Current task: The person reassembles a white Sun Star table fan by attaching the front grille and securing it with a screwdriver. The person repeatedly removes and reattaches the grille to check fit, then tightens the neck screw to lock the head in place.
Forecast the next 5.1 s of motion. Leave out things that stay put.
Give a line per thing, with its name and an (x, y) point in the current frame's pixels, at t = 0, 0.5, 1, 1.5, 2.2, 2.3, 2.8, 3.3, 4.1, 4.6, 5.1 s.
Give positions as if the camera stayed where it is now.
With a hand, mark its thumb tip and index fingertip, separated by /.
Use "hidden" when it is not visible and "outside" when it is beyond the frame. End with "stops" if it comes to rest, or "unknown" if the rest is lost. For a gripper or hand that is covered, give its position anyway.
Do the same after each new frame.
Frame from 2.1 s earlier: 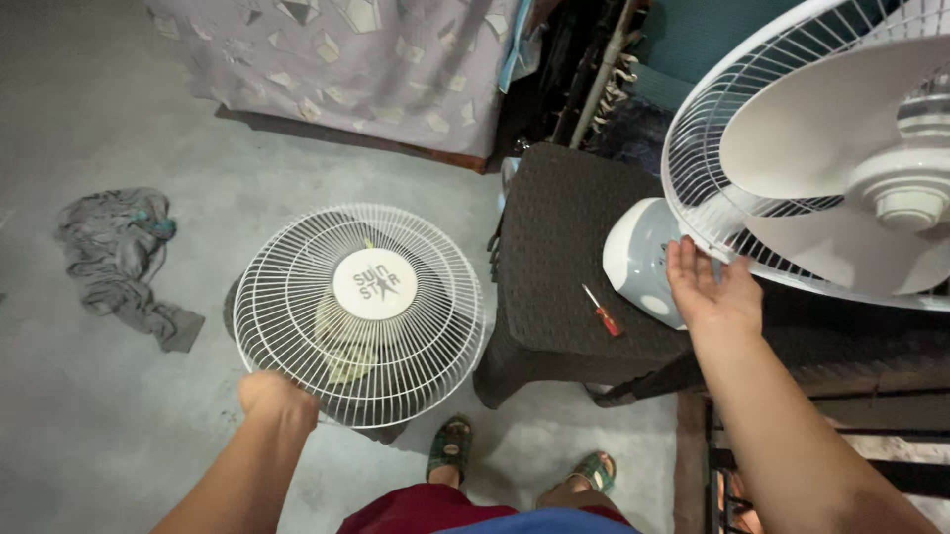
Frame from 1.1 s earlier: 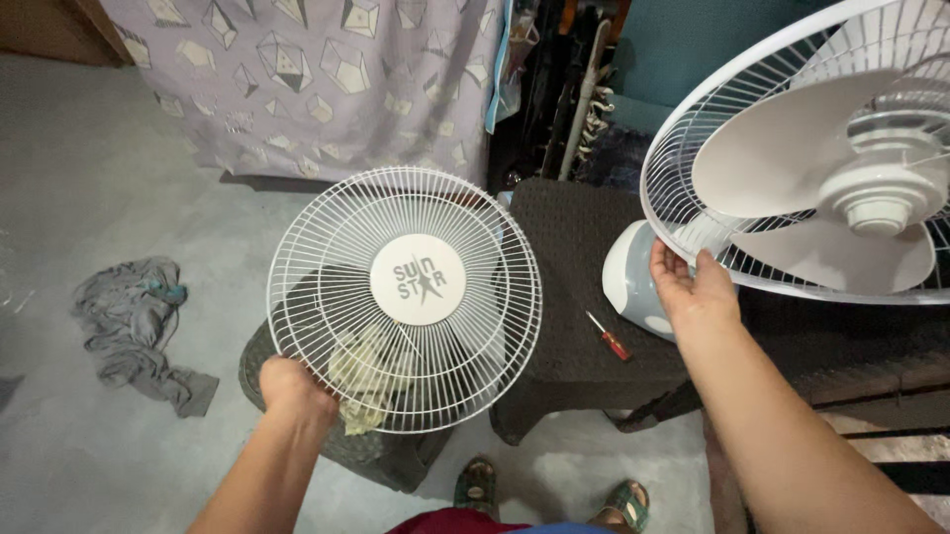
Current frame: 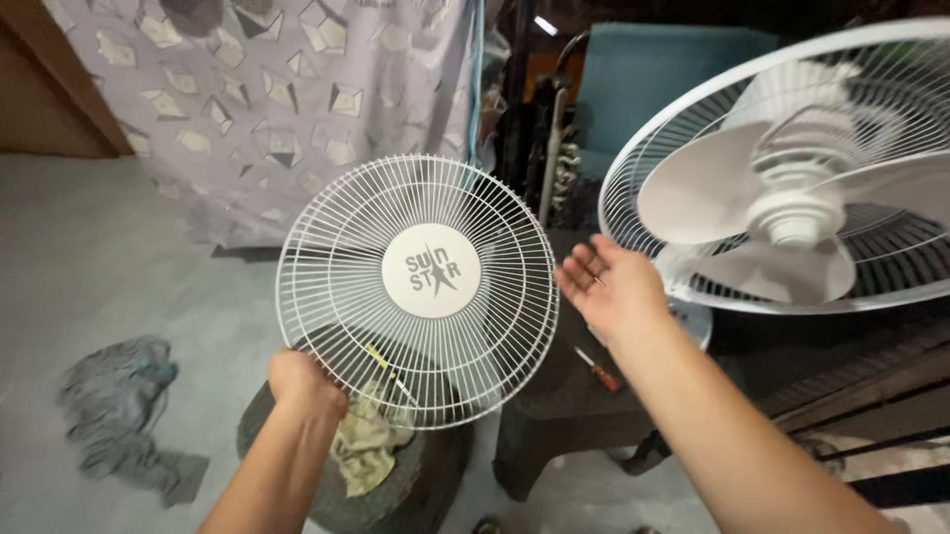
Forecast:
white wire front fan grille: (420, 289) (403, 224) (379, 249) (378, 248) (388, 241) (395, 237) (401, 237) (651, 302) (812, 249) (801, 227) (790, 215)
white table fan: (764, 223) (822, 257) (795, 252) (795, 250) (814, 289) (821, 284) (815, 272) (827, 265) (794, 235) (786, 217) (776, 207)
left hand: (302, 344)/(317, 321) (245, 292)/(270, 271) (199, 351)/(237, 323) (190, 355)/(229, 327) (211, 344)/(240, 328) (214, 342)/(238, 329) (207, 338)/(232, 350) (392, 280)/(430, 288) (615, 160)/(603, 127) (613, 148)/(622, 122) (587, 139)/(618, 129)
right hand: (605, 244)/(596, 238) (656, 181)/(640, 169) (639, 182)/(637, 185) (636, 188)/(642, 190) (793, 123)/(766, 73) (829, 107)/(809, 65) (851, 77)/(835, 38) outside/(904, 308) outside outside/(947, 265) outside/(931, 263)

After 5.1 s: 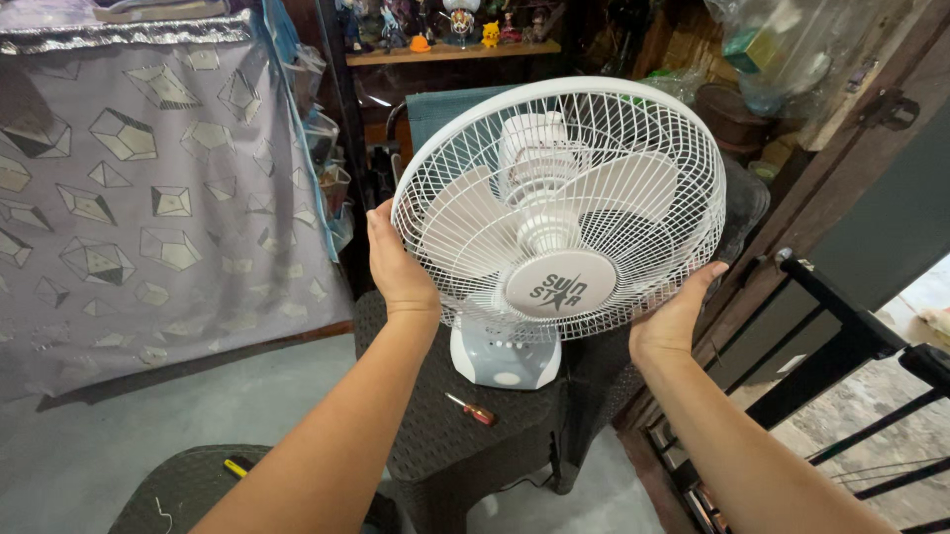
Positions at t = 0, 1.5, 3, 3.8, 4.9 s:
white wire front fan grille: (560, 237) (569, 226) (570, 217) (568, 220) (567, 231)
left hand: (371, 214)/(403, 197) (363, 202)/(411, 211) (401, 232)/(404, 211) (399, 247)/(387, 222) (399, 241)/(408, 229)
right hand: (726, 267)/(680, 244) (710, 290)/(677, 266) (706, 286)/(664, 265) (700, 281)/(664, 253) (704, 281)/(657, 253)

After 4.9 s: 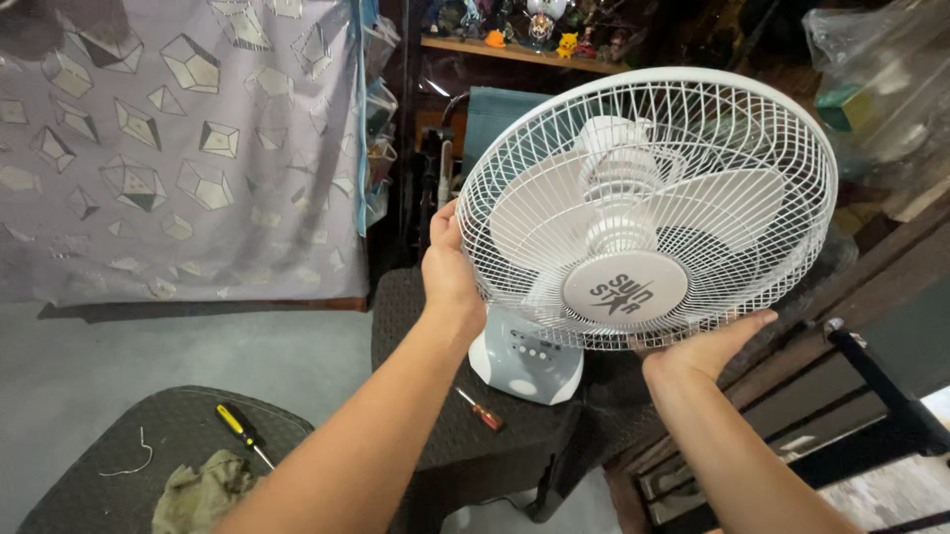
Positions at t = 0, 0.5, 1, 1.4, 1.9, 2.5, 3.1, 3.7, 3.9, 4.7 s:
white wire front fan grille: (638, 234) (639, 226) (652, 222) (671, 218) (671, 219) (655, 218) (659, 234) (508, 337) (467, 364) (220, 353)
left hand: (457, 209)/(467, 199) (451, 199)/(468, 195) (448, 201)/(467, 195) (443, 205)/(451, 200) (434, 203)/(451, 199) (445, 218)/(475, 211) (527, 257)/(492, 238) (400, 236)/(396, 293) (391, 249)/(392, 306) (402, 235)/(407, 283)
right hand: (780, 317)/(723, 278) (767, 320)/(718, 282) (783, 316)/(727, 283) (782, 309)/(723, 271) (769, 302)/(717, 265) (773, 305)/(719, 270) (727, 328)/(691, 303) (802, 262)/(814, 252) (798, 258)/(805, 268) (808, 251)/(817, 253)

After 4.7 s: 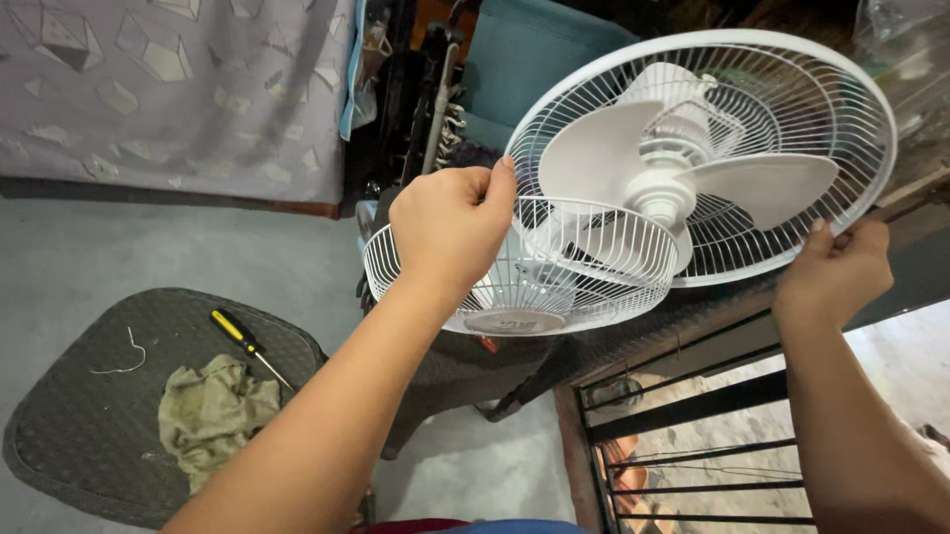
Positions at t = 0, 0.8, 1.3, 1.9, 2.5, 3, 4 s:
white wire front fan grille: (522, 270) (346, 288) (196, 414) (160, 418) (219, 351) stops
white table fan: (656, 197) (525, 267) (525, 267) (525, 267) (525, 267) (638, 229) (655, 202)
left hand: (508, 159)/(492, 210) (194, 246)/(201, 285) (12, 450)/(62, 442) (39, 492)/(5, 510) (217, 323)/(170, 306) (827, 137)/(914, 63) (860, 68)/(856, 72)
right hand: (824, 232)/(832, 235) (496, 270)/(441, 287) (355, 327)/(351, 322) (306, 352)/(309, 327) (556, 316)/(550, 309) (835, 218)/(872, 194) (891, 170)/(882, 167)

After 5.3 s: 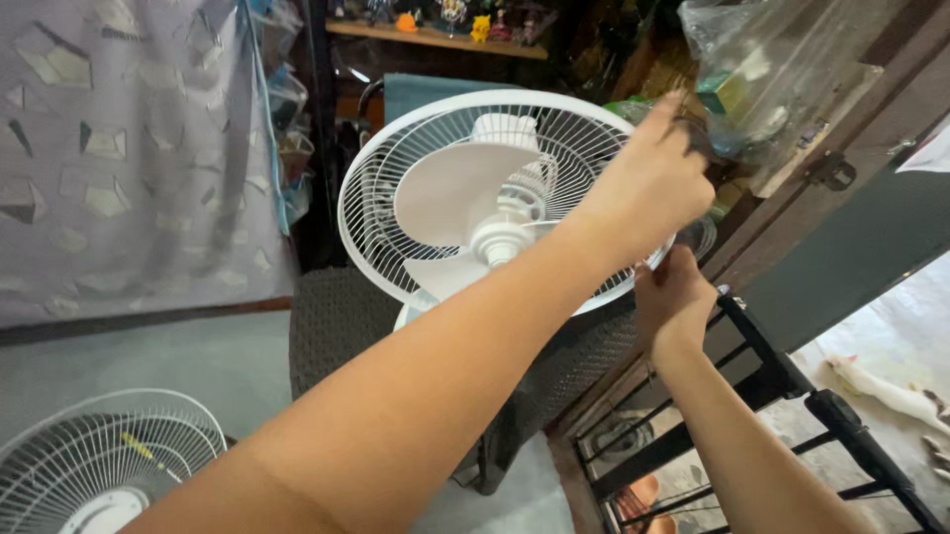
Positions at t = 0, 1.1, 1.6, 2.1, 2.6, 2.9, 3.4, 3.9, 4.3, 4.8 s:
left hand: (680, 191)/(681, 189) (535, 310)/(531, 305) (405, 289)/(395, 274) (405, 288)/(399, 294) (343, 216)/(338, 213) (350, 218)/(335, 220) (395, 138)/(387, 135) (361, 208)/(349, 165) (361, 235)/(352, 232) (372, 256)/(366, 237)
right hand: (644, 271)/(660, 276) (573, 297)/(585, 284) (564, 298)/(581, 285) (526, 307)/(539, 300) (528, 307)/(540, 305) (532, 312)/(545, 306) (521, 312)/(534, 311) (488, 316)/(499, 303) (478, 313)/(487, 302) (447, 313)/(450, 309)

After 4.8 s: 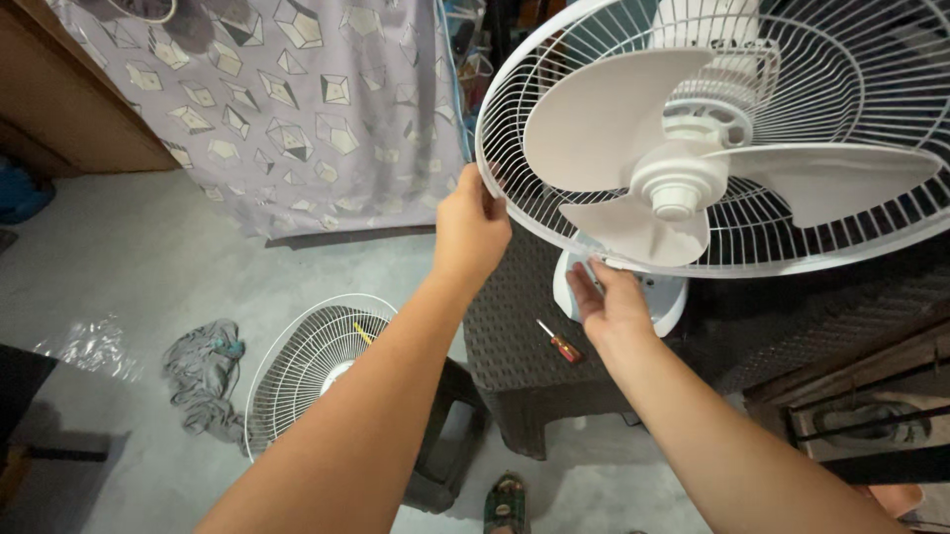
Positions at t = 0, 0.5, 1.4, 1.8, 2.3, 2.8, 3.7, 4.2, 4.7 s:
white table fan: (675, 190) (672, 188) (673, 186) (674, 183) (672, 188) (676, 187) (681, 182) (671, 180) (586, 267)
left hand: (498, 195)/(491, 174) (497, 193)/(487, 183) (487, 165)/(476, 159) (502, 184)/(487, 174) (489, 186)/(478, 190) (488, 183)/(482, 181) (542, 235)/(537, 225) (538, 239)/(517, 232) (303, 392)/(308, 391)
right hand: (595, 259)/(600, 254) (589, 252)/(603, 245) (584, 250)/(615, 241) (600, 250)/(599, 243) (619, 256)/(615, 250) (626, 256)/(616, 255) (686, 271)/(694, 259) (672, 266)/(669, 260) (388, 444)/(368, 422)

